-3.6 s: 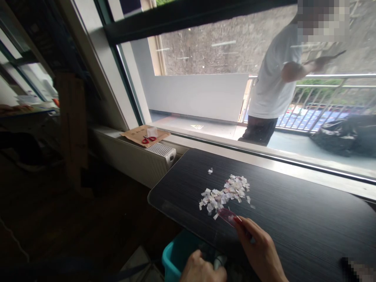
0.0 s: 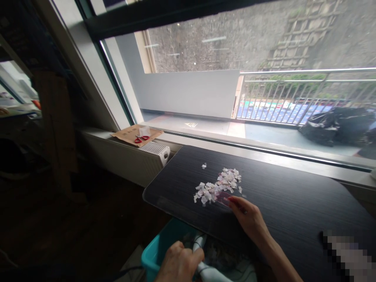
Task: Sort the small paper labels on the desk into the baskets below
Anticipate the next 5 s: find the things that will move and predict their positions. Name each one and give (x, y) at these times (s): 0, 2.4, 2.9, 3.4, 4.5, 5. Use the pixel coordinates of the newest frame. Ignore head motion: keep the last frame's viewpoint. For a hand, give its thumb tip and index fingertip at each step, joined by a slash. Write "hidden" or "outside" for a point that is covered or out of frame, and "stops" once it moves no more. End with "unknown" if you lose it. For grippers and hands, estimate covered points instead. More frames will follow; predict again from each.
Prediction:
pink transparent ruler: (224, 201) (235, 200) (237, 220) (237, 239) (235, 216) (239, 215)
teal basket with striped cloth liner: (191, 255) hidden (190, 260) (190, 261) (211, 267) (213, 267)
small white paper label: hidden (225, 203) (226, 228) (224, 246) hidden hidden
small gray paper label: hidden hidden (224, 212) (224, 212) (224, 212) (213, 226)
right hand: (232, 203)/(229, 202) (243, 208)/(241, 203) (248, 225)/(244, 223) (247, 236)/(245, 238) (243, 222)/(240, 219) (246, 225)/(243, 220)

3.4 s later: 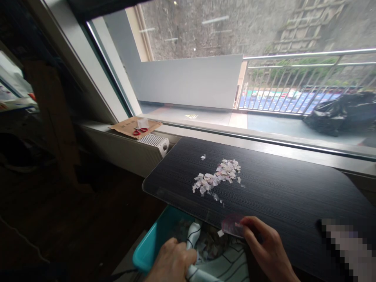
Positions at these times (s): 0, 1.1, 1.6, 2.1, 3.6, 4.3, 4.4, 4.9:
pink transparent ruler: (233, 226) (232, 205) (236, 205) (217, 220) (227, 201) (225, 198) (225, 199) (221, 210)
teal basket with striped cloth liner: (188, 246) (208, 252) (210, 252) stops
small gray paper label: (221, 201) (221, 202) (210, 214) (205, 222) hidden hidden hidden hidden
small gray paper label: (216, 197) (216, 197) (216, 197) (216, 197) (216, 197) (214, 200) (215, 203) (212, 212)
left hand: (194, 273)/(189, 279) (207, 280)/(205, 279) (210, 280)/(209, 278) stops
right hand: (243, 224)/(241, 226) (240, 211)/(237, 208) (243, 213)/(240, 209) (229, 224)/(224, 223) (236, 207)/(232, 203) (233, 203)/(230, 200) (233, 203)/(230, 200) (231, 215)/(227, 213)

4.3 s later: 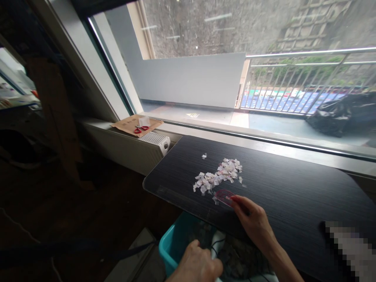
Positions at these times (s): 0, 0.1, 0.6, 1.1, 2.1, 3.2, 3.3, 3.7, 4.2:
pink transparent ruler: (226, 197) (227, 199) (223, 210) (220, 216) (219, 189) (229, 189) (231, 196) (235, 196) (229, 199)
teal basket with striped cloth liner: (211, 252) (212, 252) (212, 251) (213, 252) (203, 249) (201, 248) stops
small gray paper label: (216, 200) (217, 202) (213, 212) (208, 214) hidden hidden hidden hidden hidden
left hand: (211, 276)/(210, 276) (211, 276)/(210, 277) (211, 277)/(211, 277) (212, 278)/(212, 278) (203, 275)/(203, 277) (204, 277)/(199, 273) (205, 280)/(199, 276) (203, 278)/(200, 275) (200, 278)/(198, 275)
right hand: (235, 203)/(231, 200) (235, 203)/(232, 200) (233, 215)/(228, 212) (232, 223)/(227, 220) (225, 193)/(221, 190) (235, 195)/(232, 193) (240, 200)/(237, 198) (241, 201)/(238, 199) (238, 203)/(233, 202)

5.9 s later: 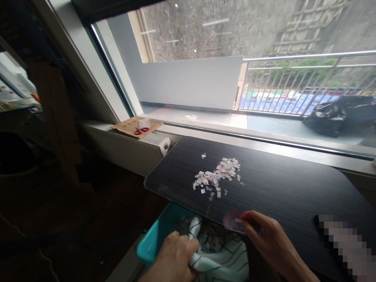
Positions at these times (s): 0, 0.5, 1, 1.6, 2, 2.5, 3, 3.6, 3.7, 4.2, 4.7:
pink transparent ruler: (234, 221) (224, 197) (219, 198) (216, 200) (216, 206) (216, 205) (234, 193) (228, 189) (230, 192) (239, 202) (231, 194)
teal basket with striped cloth liner: (192, 243) (213, 249) (212, 249) (213, 249) (213, 249) (213, 250) (211, 247) stops
small gray paper label: (211, 198) (211, 198) (209, 200) (205, 210) (203, 211) hidden hidden hidden hidden hidden hidden
small white paper label: hidden hidden hidden hidden hidden hidden (218, 189) (218, 189) (219, 192) (228, 203) (227, 202)
left hand: (197, 262)/(193, 264) (210, 271)/(211, 271) (209, 272)/(211, 271) (210, 274)/(211, 273) (211, 275)/(212, 273) (211, 274)/(211, 273) (207, 277)/(209, 270) (208, 279)/(209, 272) (208, 278)/(208, 270) (211, 278)/(208, 271) (206, 277)/(206, 269)
right hand: (244, 222)/(241, 226) (233, 202)/(228, 201) (229, 201)/(223, 200) (227, 203)/(221, 202) (227, 210)/(222, 210) (227, 208)/(221, 208) (242, 199)/(239, 196) (237, 195)/(234, 193) (238, 196)/(235, 193) (247, 204)/(244, 202) (240, 199)/(236, 196)

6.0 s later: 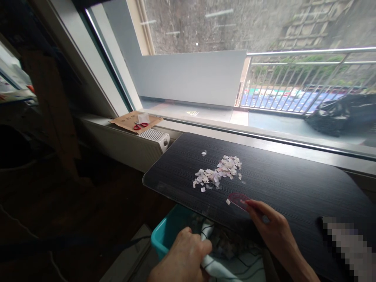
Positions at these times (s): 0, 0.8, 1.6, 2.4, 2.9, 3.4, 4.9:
pink transparent ruler: (239, 201) (234, 210) (221, 189) (221, 190) (221, 192) (218, 188) (224, 194)
teal basket with striped cloth liner: (204, 244) (200, 242) (195, 240) (199, 242) stops
left hand: (207, 272)/(205, 265) (206, 265)/(200, 260) (197, 262)/(195, 260) (202, 263)/(198, 260) (203, 265)/(198, 260) stops
right hand: (249, 209)/(245, 204) (245, 215)/(241, 212) (228, 192)/(224, 191) (229, 193)/(226, 192) (229, 195)/(226, 195) (225, 192)/(222, 192) (232, 197)/(229, 197)

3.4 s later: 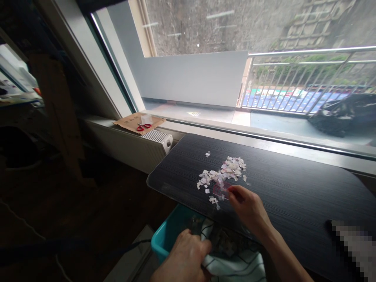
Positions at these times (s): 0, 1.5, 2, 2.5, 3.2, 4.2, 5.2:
pink transparent ruler: (222, 190) (229, 196) (233, 198) (225, 197) (232, 194) (229, 201) (224, 218)
teal basket with striped cloth liner: (205, 244) (206, 244) (206, 244) (205, 245) (208, 246) (207, 246) (223, 253)
small gray paper label: (218, 207) (218, 207) (218, 207) (218, 207) (218, 207) (218, 207) (220, 217)
left hand: (209, 270)/(204, 263) (210, 269)/(205, 264) (209, 270)/(205, 264) (209, 270)/(204, 265) (212, 272)/(207, 266) (211, 272)/(205, 264) outside/(225, 273)
right hand: (229, 193)/(226, 193) (237, 199)/(234, 198) (242, 199)/(240, 199) (231, 196)/(229, 193) (240, 197)/(238, 194) (238, 205)/(234, 202) (236, 222)/(232, 221)

